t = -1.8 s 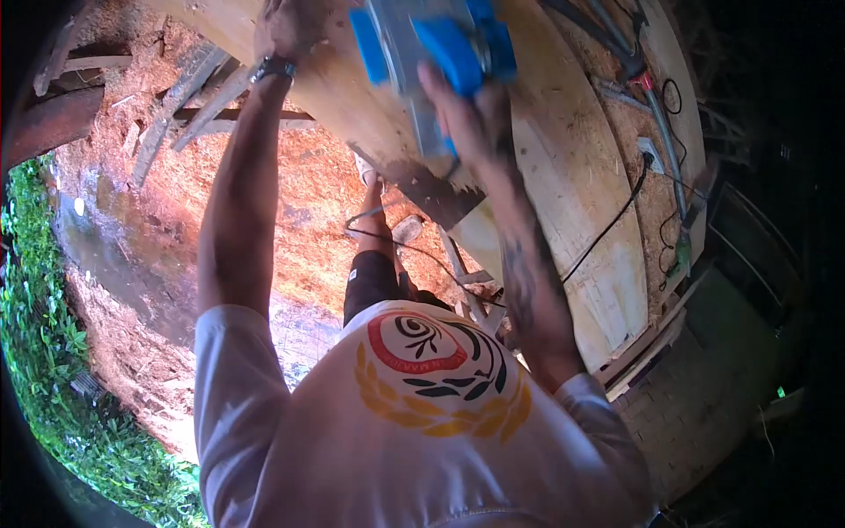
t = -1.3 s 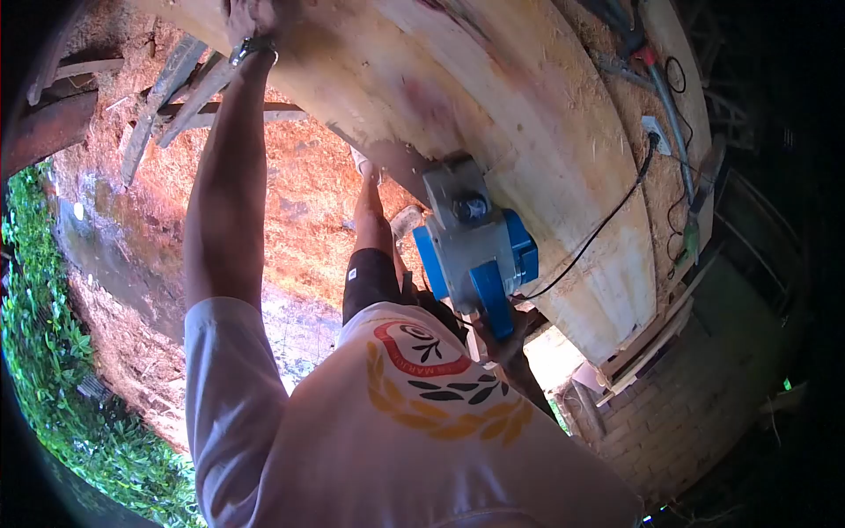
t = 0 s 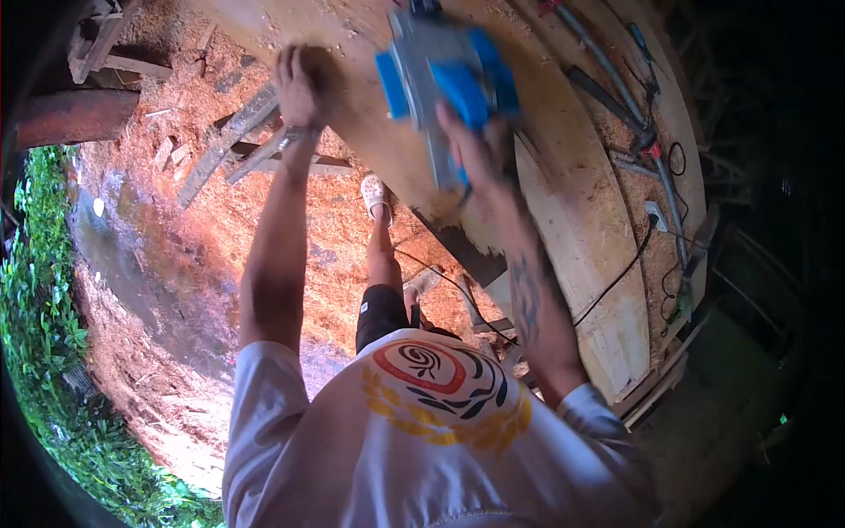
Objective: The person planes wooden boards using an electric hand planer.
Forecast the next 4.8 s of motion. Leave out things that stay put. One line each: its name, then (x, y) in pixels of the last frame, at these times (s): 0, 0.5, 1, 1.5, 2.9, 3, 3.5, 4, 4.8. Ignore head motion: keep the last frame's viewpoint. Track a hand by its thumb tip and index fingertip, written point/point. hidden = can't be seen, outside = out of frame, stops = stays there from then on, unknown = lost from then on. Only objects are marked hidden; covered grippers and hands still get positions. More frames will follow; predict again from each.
blue and grey electric hand planer: (445, 82) (478, 265) (389, 49) outside outside outside (332, 79) (311, 75) outside
left hand: (324, 71)/(301, 44) (317, 66)/(270, 65) (302, 72)/(268, 69) (270, 76)/(258, 73) (258, 103)/(248, 95) stops
right hand: (438, 110)/(451, 124) (483, 333)/(488, 322) (386, 83)/(404, 104) outside (296, 1)/(313, 12) outside (326, 132)/(339, 140) (298, 123)/(319, 137) outside

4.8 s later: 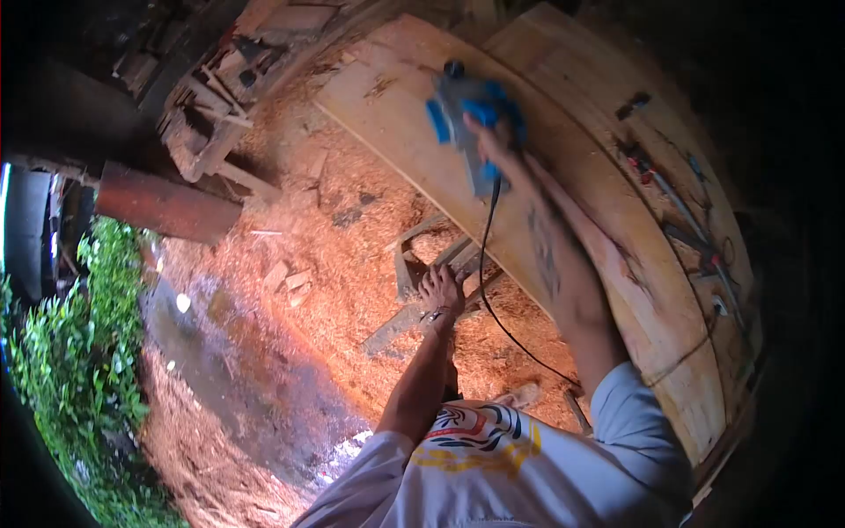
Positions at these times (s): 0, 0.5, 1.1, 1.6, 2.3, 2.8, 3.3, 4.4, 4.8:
blue and grey electric hand planer: (473, 116) (542, 378) (462, 468) (352, 344) (339, 110) (337, 97) (301, 110) (392, 26) (323, 80)
left hand: (460, 274)/(442, 265) (362, 292)/(367, 281) (281, 317)/(292, 323) (209, 204)/(246, 211) (243, 115)/(259, 98) (357, 71)/(379, 59) (418, 24)/(415, 25) (403, 17)/(416, 22) (404, 15)/(413, 34)
right hand: (463, 119)/(471, 119) (539, 408)/(537, 418) (456, 494)/(458, 488) (353, 370)/(355, 385) (314, 127)/(333, 137) (303, 103)/(309, 116) (264, 113)/(274, 124) (358, 23)/(366, 41) (284, 81)/(291, 93)

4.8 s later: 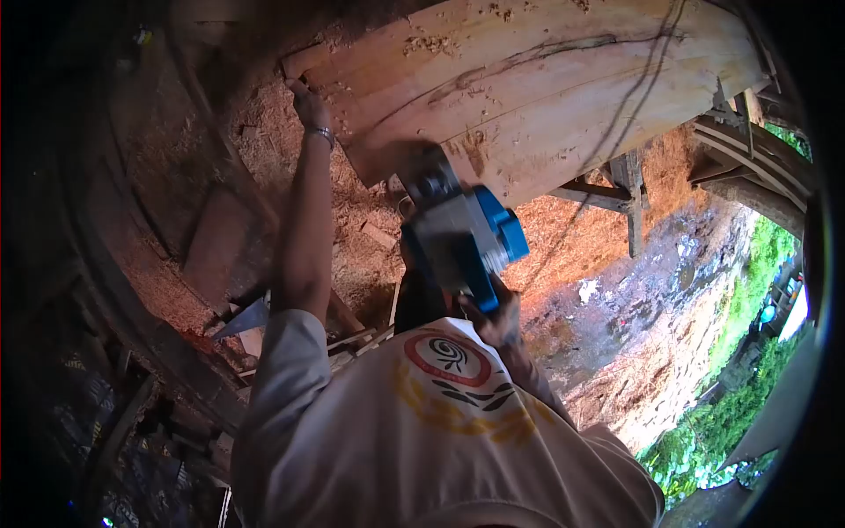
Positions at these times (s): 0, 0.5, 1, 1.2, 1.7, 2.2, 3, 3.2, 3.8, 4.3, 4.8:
blue and grey electric hand planer: (461, 235) (466, 240) (426, 171) (401, 129) (457, 218) (474, 213) (448, 207) (464, 265) (396, 158) (370, 86) (482, 242)
left hand: (286, 82)/(309, 81) (290, 77)/(309, 75) (310, 81)/(318, 77) (327, 87)/(325, 75) (306, 63)/(320, 65) (311, 61)/(318, 70) (315, 66)/(319, 73) (310, 61)/(322, 77) (295, 67)/(321, 73) (275, 99)/(303, 96) (321, 68)/(323, 79)
right hand: (461, 296)/(473, 285) (473, 299)/(479, 292) (422, 235)/(434, 230) (388, 184)/(408, 179) (457, 279)/(470, 266) (476, 273)/(482, 265) (452, 275)/(458, 262) (471, 323)/(479, 314) (398, 221)/(412, 216) (349, 138)/(379, 131) (487, 297)/(494, 288)

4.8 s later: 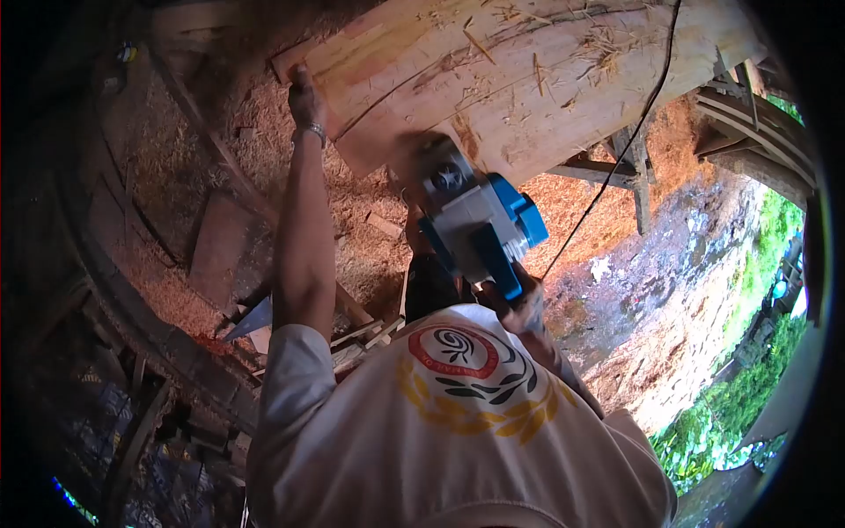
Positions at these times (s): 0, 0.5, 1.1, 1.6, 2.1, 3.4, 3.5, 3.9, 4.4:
blue and grey electric hand planer: (479, 227) (370, 56) (507, 238) (478, 148) (389, 10) (463, 122) (503, 175) (511, 157) (404, 4)
left hand: (302, 64)/(308, 75) (321, 73)/(312, 77) (292, 70)/(307, 84) (293, 69)/(307, 80) (308, 77)/(305, 84) (299, 75)/(304, 84) (291, 76)/(304, 86) (290, 71)/(300, 80) (304, 82)/(301, 81)
right hand: (487, 284)/(495, 275) (358, 95)/(385, 87) (511, 291)/(520, 280) (482, 210)/(489, 203) (381, 37)/(399, 32) (467, 177)/(478, 162) (514, 237)/(518, 221) (518, 216)/(519, 212) (394, 22)/(411, 17)

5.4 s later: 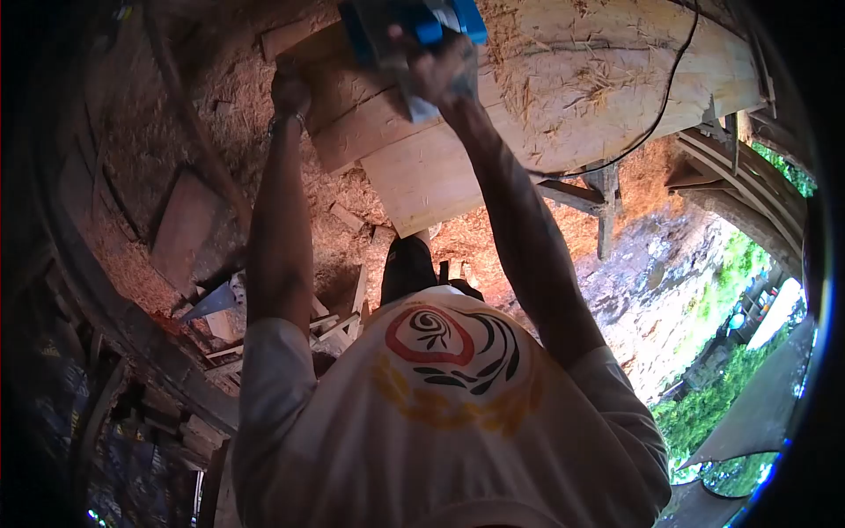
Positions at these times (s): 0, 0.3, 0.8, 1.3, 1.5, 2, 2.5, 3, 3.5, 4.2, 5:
blue and grey electric hand planer: (409, 29) (435, 139) (407, 139) (387, 141) (417, 244) (340, 82) (510, 150) (582, 68) (553, 89) (546, 91) (555, 95)
left hand: (301, 66)/(294, 65) (298, 70)/(285, 61) (294, 58)/(294, 69) (286, 54)/(305, 52) (282, 59)/(292, 66) (257, 114)/(277, 114) (306, 109)/(301, 91) (460, 173)/(442, 127) (422, 171)/(395, 134) (557, 61)/(554, 50) (584, 96)/(584, 78)
right hand: (398, 50)/(407, 36) (435, 194)/(442, 185) (397, 198)/(411, 191) (382, 203)/(389, 193) (420, 299)/(426, 282) (314, 135)/(345, 115) (499, 190)/(509, 169) (560, 124)/(571, 93) (535, 157)/(538, 121) (531, 146)/(532, 120) (542, 153)/(546, 132)

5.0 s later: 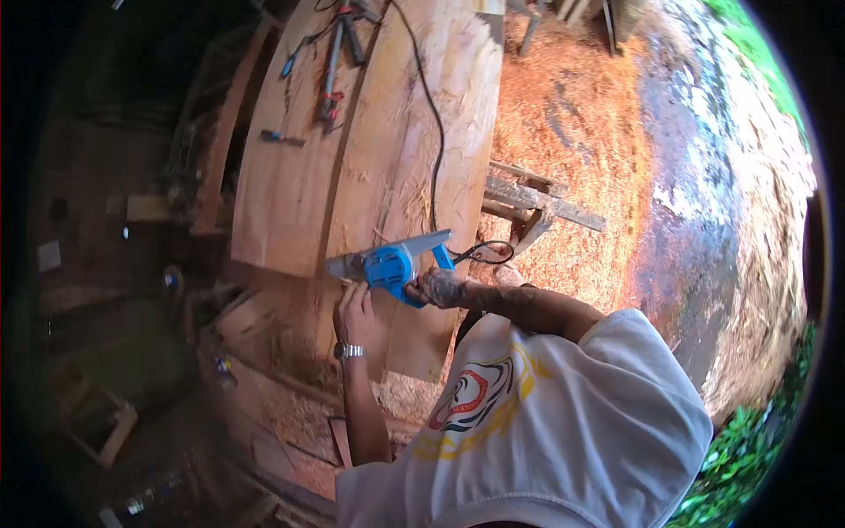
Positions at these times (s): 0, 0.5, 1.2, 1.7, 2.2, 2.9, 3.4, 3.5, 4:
blue and grey electric hand planer: (393, 267) (394, 264) (393, 264) (393, 263) (395, 265) (396, 263) (383, 239) (381, 233) (454, 262)
left hand: (366, 293)/(361, 282) (361, 302)/(364, 290) (390, 279)/(396, 276) (361, 282)/(363, 279) (319, 271)/(336, 258) (344, 280)/(343, 278) (348, 306)/(315, 293) (390, 322)/(362, 307) (440, 344)/(434, 324)
right hand: (425, 294)/(414, 284) (428, 295)/(401, 285) (425, 293)/(410, 285) (427, 293)/(404, 281) (430, 294)/(406, 284) (436, 294)/(414, 282) (412, 265)/(396, 254) (412, 251)/(401, 239) (493, 286)/(476, 269)

